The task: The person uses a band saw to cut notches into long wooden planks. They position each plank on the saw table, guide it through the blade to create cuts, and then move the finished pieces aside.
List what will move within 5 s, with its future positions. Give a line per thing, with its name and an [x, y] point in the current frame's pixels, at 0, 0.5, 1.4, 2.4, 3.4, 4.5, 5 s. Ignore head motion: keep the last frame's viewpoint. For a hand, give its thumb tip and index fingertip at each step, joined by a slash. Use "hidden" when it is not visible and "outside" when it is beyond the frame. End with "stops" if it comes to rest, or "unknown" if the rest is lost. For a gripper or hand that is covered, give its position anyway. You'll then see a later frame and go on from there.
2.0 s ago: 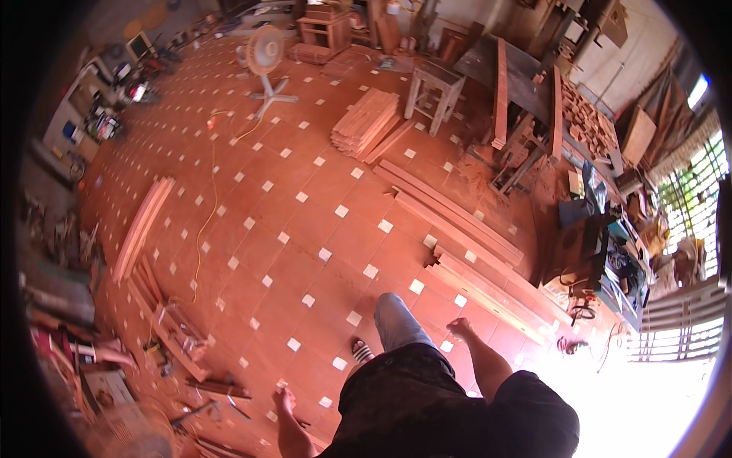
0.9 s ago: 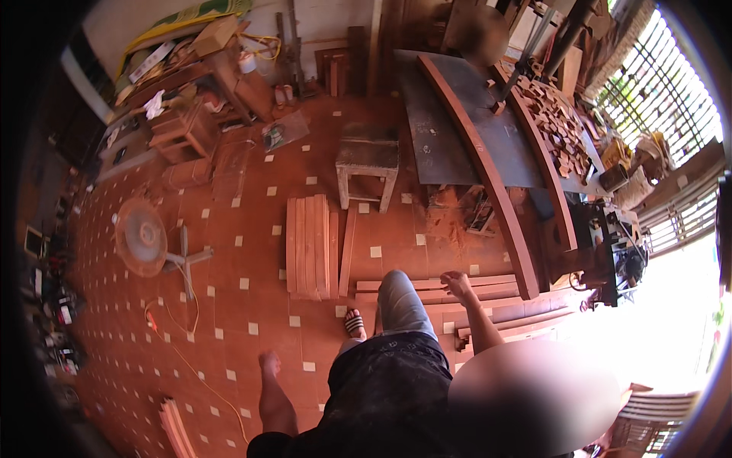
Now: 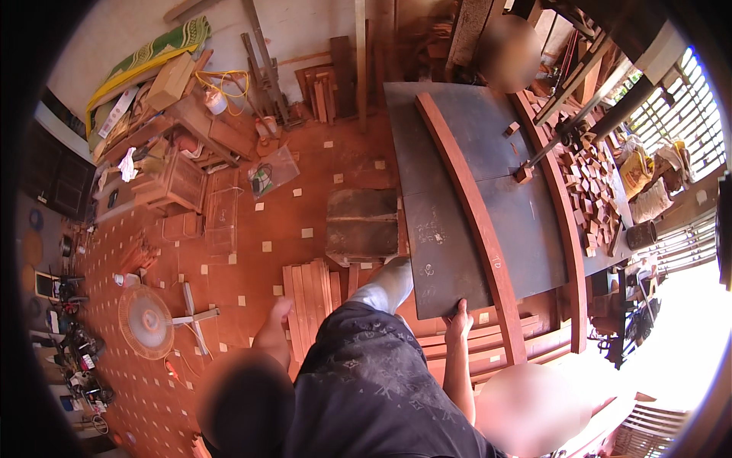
long reddish wooden plank: [480, 220] [480, 220] [480, 220] [480, 220] [471, 231] [516, 318] [527, 321]
left hand: [292, 299]/[292, 303] [340, 212]/[335, 208] [411, 169]/[425, 160] [403, 88]/[409, 82] [434, 115]/[435, 115] [505, 235]/[518, 222] [516, 241]/[529, 227]
right hand: [464, 297]/[455, 300] [459, 303]/[455, 302] [455, 314]/[453, 316] [473, 333]/[460, 344] [478, 357]/[468, 357] [547, 344]/[551, 339] [561, 330]/[566, 328]

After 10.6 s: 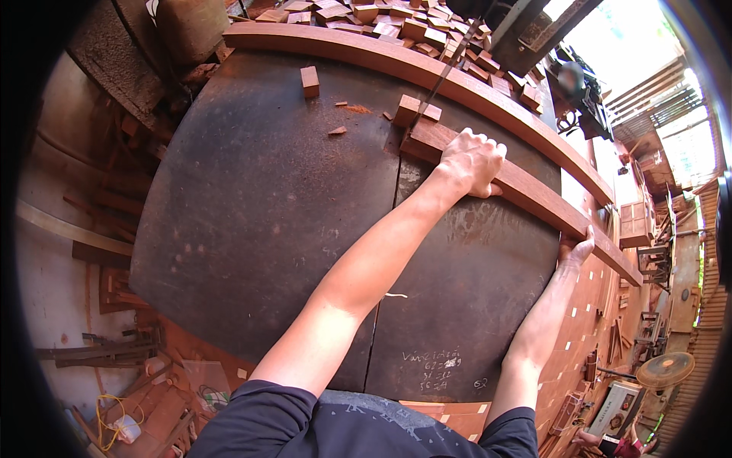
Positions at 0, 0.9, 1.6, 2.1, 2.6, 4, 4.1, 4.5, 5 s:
long reddish wooden plank: [530, 194] [533, 192] [571, 232] [633, 319] [667, 403] [355, 360] [354, 358] [357, 339] [447, 272]
left hand: [495, 191]/[490, 158] [497, 187]/[489, 155] [537, 226]/[542, 205] [467, 363]/[496, 310] [151, 175]/[128, 164] [119, 288]/[126, 290] [119, 287]/[131, 296] [132, 289]/[139, 289] [243, 249]/[227, 244]
right hand: [592, 227]/[584, 214] [592, 221]/[588, 208] [632, 284]/[622, 247] unknown

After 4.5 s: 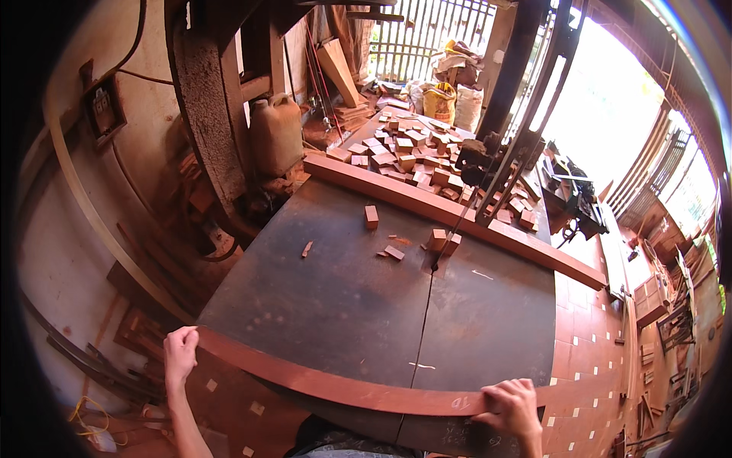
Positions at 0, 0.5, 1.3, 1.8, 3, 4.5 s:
long reddish wooden plank: [395, 400] [464, 354] [484, 348] [523, 305] stops
left hand: [194, 331]/[198, 334] [314, 325]/[301, 320] [427, 359]/[432, 333] [489, 310]/[489, 284] [500, 305]/[495, 280] [500, 305]/[495, 280]
right hand: [474, 420]/[486, 392] [562, 371]/[582, 342] [575, 333]/[567, 335] [584, 300]/[576, 295] [589, 304]/[583, 294] [590, 308]/[581, 297]

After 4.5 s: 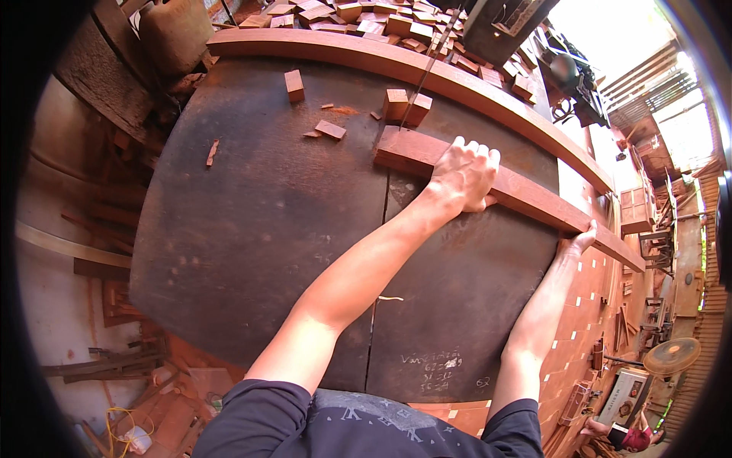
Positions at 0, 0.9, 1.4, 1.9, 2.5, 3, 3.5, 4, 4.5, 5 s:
long reddish wooden plank: [522, 192] [524, 188] [523, 186] [524, 183] [525, 179] [551, 218] [543, 265] [540, 274] [522, 292] [503, 360]
left hand: [490, 198]/[483, 163] [490, 194]/[484, 157] [491, 191]/[484, 154] [491, 187]/[484, 150] [490, 183]/[484, 147] [515, 200]/[518, 186] [428, 281]/[431, 251] [426, 337]/[418, 305] [387, 346]/[398, 320] [338, 396]/[342, 392]
right hand: [595, 217]/[584, 198] [596, 217]/[587, 200] [595, 216]/[588, 202] [590, 211]/[586, 200] [589, 208]/[587, 198] [618, 251]/[601, 218] [614, 281]/[610, 255] [613, 263]/[604, 237] [608, 258]/[588, 246] [595, 318]/[588, 315]

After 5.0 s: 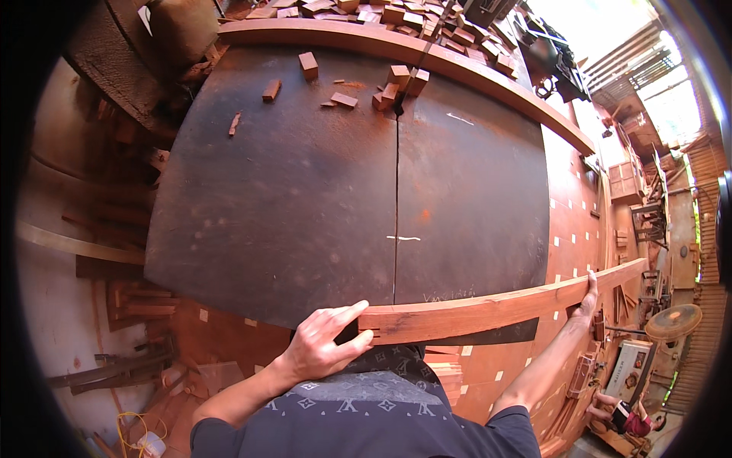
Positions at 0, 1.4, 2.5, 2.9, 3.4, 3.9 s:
long reddish wooden plank: [515, 306] [509, 167] [506, 158] [504, 154] stops
left hand: [366, 344]/[371, 336] [383, 136]/[379, 133] [385, 129]/[383, 122] stops
right hand: [594, 272]/[587, 271] [583, 187]/[574, 180] [577, 186]/[573, 182] [576, 181]/[572, 175] stops

